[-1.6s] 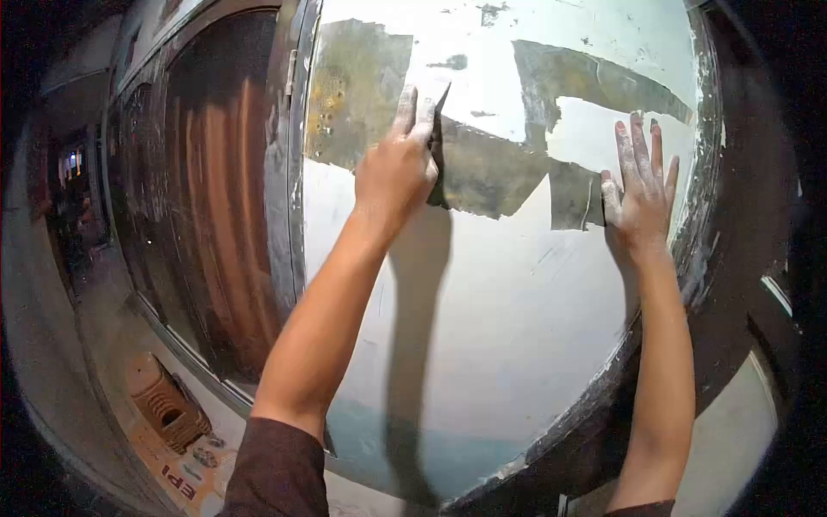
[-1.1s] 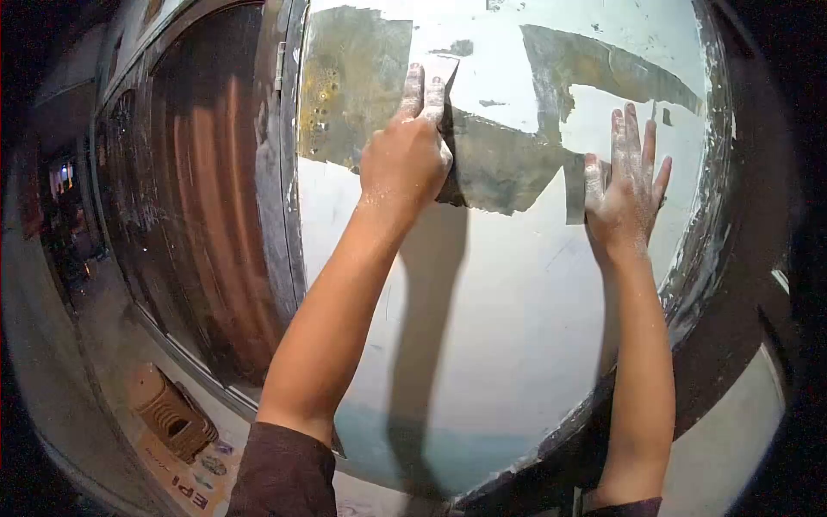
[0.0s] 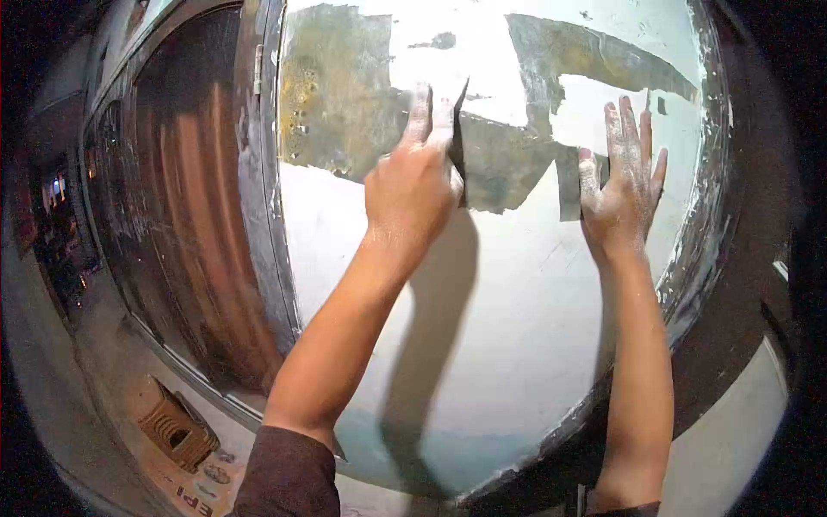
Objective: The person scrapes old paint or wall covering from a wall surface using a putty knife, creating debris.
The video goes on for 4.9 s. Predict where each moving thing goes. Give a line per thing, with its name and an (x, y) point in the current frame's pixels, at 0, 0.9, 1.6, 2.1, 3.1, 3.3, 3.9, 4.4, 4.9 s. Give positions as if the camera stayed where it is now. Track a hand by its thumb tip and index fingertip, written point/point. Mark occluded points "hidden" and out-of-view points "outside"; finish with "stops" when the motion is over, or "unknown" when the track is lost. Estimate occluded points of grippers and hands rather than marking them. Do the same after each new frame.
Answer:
metal putty knife: (439, 103) (452, 78) (462, 107) (477, 70) (479, 97) (469, 109) (473, 72) (428, 110) (410, 43)
left hand: (436, 167)/(445, 98) (444, 136)/(454, 90) (457, 168)/(472, 111) (476, 138)/(484, 90) (475, 163)/(486, 112) (463, 178)/(475, 117) (461, 133)/(473, 80) (418, 172)/(433, 109) (404, 98)/(413, 62)

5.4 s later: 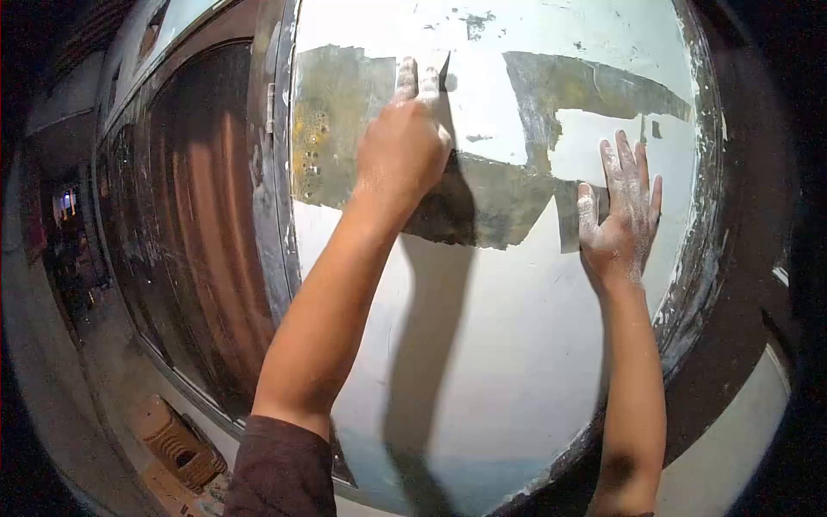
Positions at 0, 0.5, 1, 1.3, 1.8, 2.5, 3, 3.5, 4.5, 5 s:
metal putty knife: (423, 72) (441, 90) (439, 54) (437, 69) (450, 105) (473, 95) (479, 120) (505, 158) (502, 157) (492, 115)
left hand: (423, 130)/(428, 111) (438, 152)/(439, 132) (435, 103)/(435, 89) (437, 109)/(439, 84) (448, 164)/(454, 117) (474, 162)/(471, 147) (482, 189)/(482, 144) (512, 182)/(482, 140) (368, 162)/(365, 119) (368, 161)/(365, 121)
right hand: (592, 187)/(605, 142) (592, 190)/(605, 143) (591, 191)/(605, 145) (591, 190)/(604, 146) (588, 191)/(604, 146) (590, 193)/(605, 148) (589, 192)/(605, 147) (530, 210)/(529, 207) (503, 215)/(506, 170) (496, 164)/(499, 133)

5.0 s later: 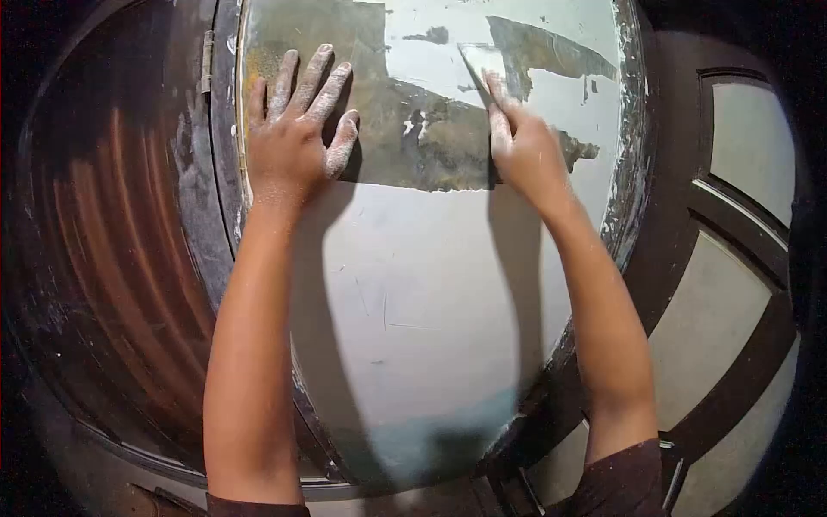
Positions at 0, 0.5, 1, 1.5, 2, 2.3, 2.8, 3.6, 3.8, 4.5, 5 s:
metal putty knife: (487, 69) (479, 51) (489, 59) (490, 89) (488, 108) (485, 61) (475, 91) (483, 83) (484, 87) (465, 113) (460, 82)
left hand: (346, 113)/(346, 68) (347, 111)/(344, 64) (346, 113)/(345, 67) (350, 113)/(349, 62) (348, 114)/(348, 62) (348, 118)/(347, 68) (346, 114)/(346, 65) (358, 101)/(349, 40) (354, 99)/(351, 41) (345, 95)/(342, 43) (340, 99)/(329, 47)
right hand: (495, 112)/(487, 85) (489, 98)/(484, 69) (502, 100)/(495, 67) (504, 141)/(494, 107) (498, 156)/(490, 113) (493, 105)/(486, 72) (478, 145)/(476, 102) (488, 136)/(487, 92) (490, 143)/(487, 99) (462, 163)/(464, 121) (461, 136)/(461, 98)

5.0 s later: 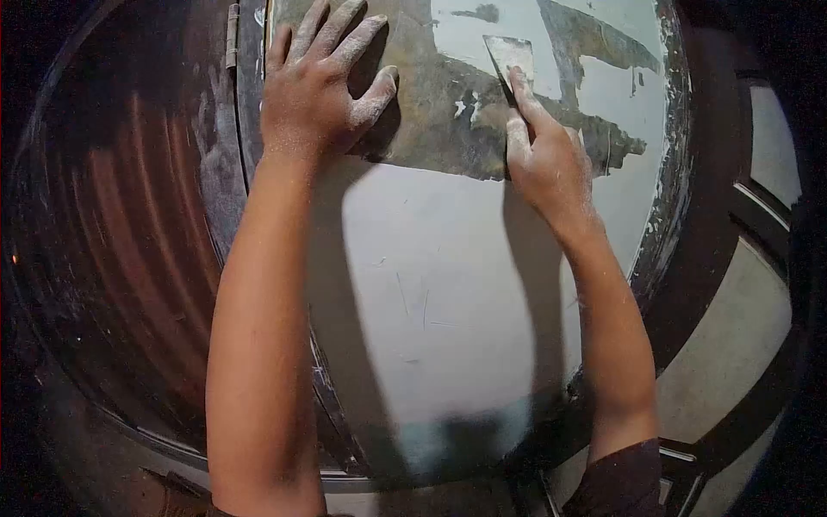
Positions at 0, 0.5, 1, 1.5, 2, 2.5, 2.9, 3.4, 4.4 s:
metal putty knife: (513, 63) (504, 45) (492, 58) (475, 91) (468, 72) (502, 42) (523, 45) (533, 57) (541, 93)
left hand: (384, 75)/(371, 19) (382, 70)/(368, 18) (382, 69)/(382, 19) (375, 65)/(378, 19) (375, 63)/(381, 16) (374, 66)/(379, 20) (380, 69)/(380, 19) (407, 71)/(399, 12) (408, 83)/(396, 20)
right hand: (516, 122)/(513, 81) (502, 95)/(502, 59) (479, 116)/(488, 75) (464, 160)/(471, 105) (461, 134)/(470, 86) (520, 105)/(508, 59) (533, 96)/(524, 57) (543, 110)/(531, 75) (548, 152)/(539, 101)

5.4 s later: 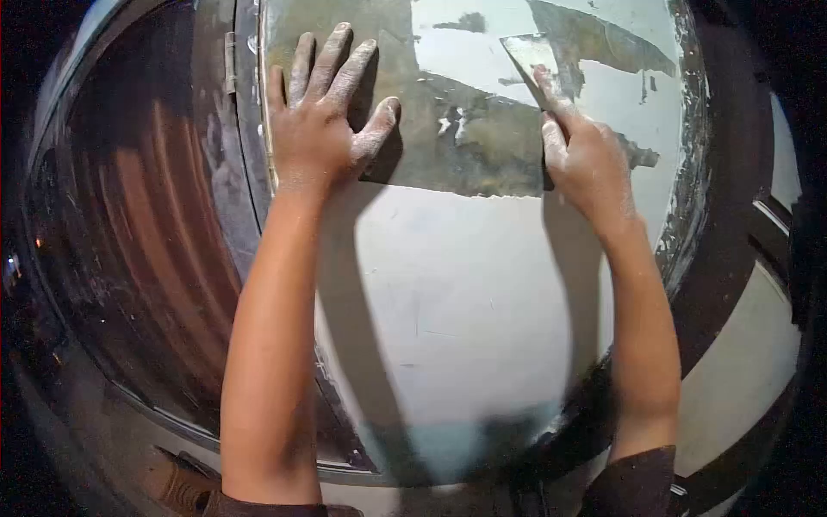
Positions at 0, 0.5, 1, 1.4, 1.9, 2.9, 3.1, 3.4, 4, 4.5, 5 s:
metal putty knife: (535, 63) (526, 70) (543, 101) (547, 101) (553, 120) (521, 56) (521, 39) (525, 38) (524, 45) (515, 77) (507, 95)
left hand: (390, 104)/(376, 44) (386, 102)/(371, 46) (399, 84)/(379, 15) (391, 84)/(372, 20) (387, 80)/(372, 22) (393, 81)/(368, 18) (389, 80)/(367, 20) (387, 77)/(367, 21) (377, 73)/(362, 23) stops
right hand: (551, 126)/(544, 73) (543, 131)/(535, 88) (556, 159)/(548, 110) (566, 162)/(556, 108) (565, 186)/(556, 134) (529, 115)/(527, 66) (526, 94)/(522, 53) (530, 91)/(527, 51) (520, 101)/(522, 67) (510, 137)/(516, 91) (500, 156)/(507, 105)

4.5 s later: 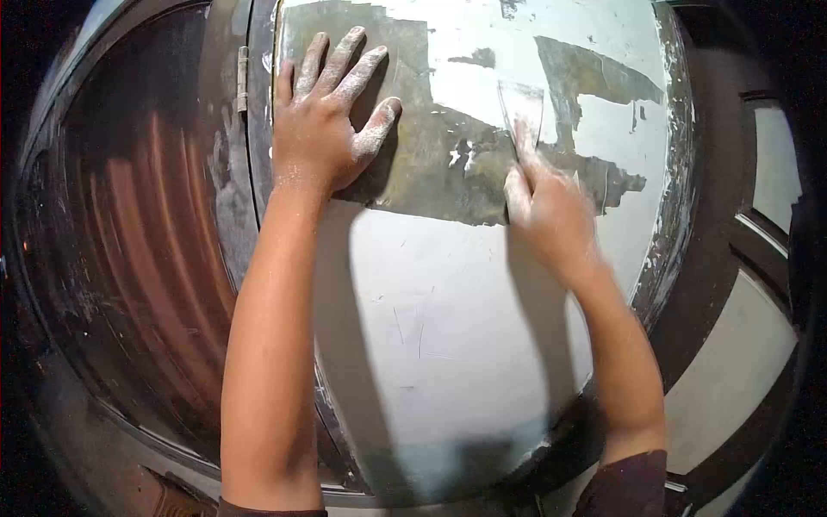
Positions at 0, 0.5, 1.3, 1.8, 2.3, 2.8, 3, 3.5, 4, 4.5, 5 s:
metal putty knife: (521, 112) (513, 129) (486, 86) (467, 44) (470, 52) (488, 130) (492, 97) (496, 142) (525, 99) (535, 89) (544, 122)
left hand: (391, 101)/(381, 49) (389, 100)/(379, 48) (378, 71)/(378, 25) (363, 62)/(375, 21) unknown
right hand: (515, 169)/(521, 125) (506, 188)/(512, 138) (480, 139)/(484, 102) (472, 95)/(472, 90) (476, 107)/(474, 72) (482, 196)/(488, 143) (483, 159)/(491, 112) (497, 201)/(496, 152) (532, 161)/(528, 113) (544, 141)/(539, 115) (550, 176)/(548, 133)

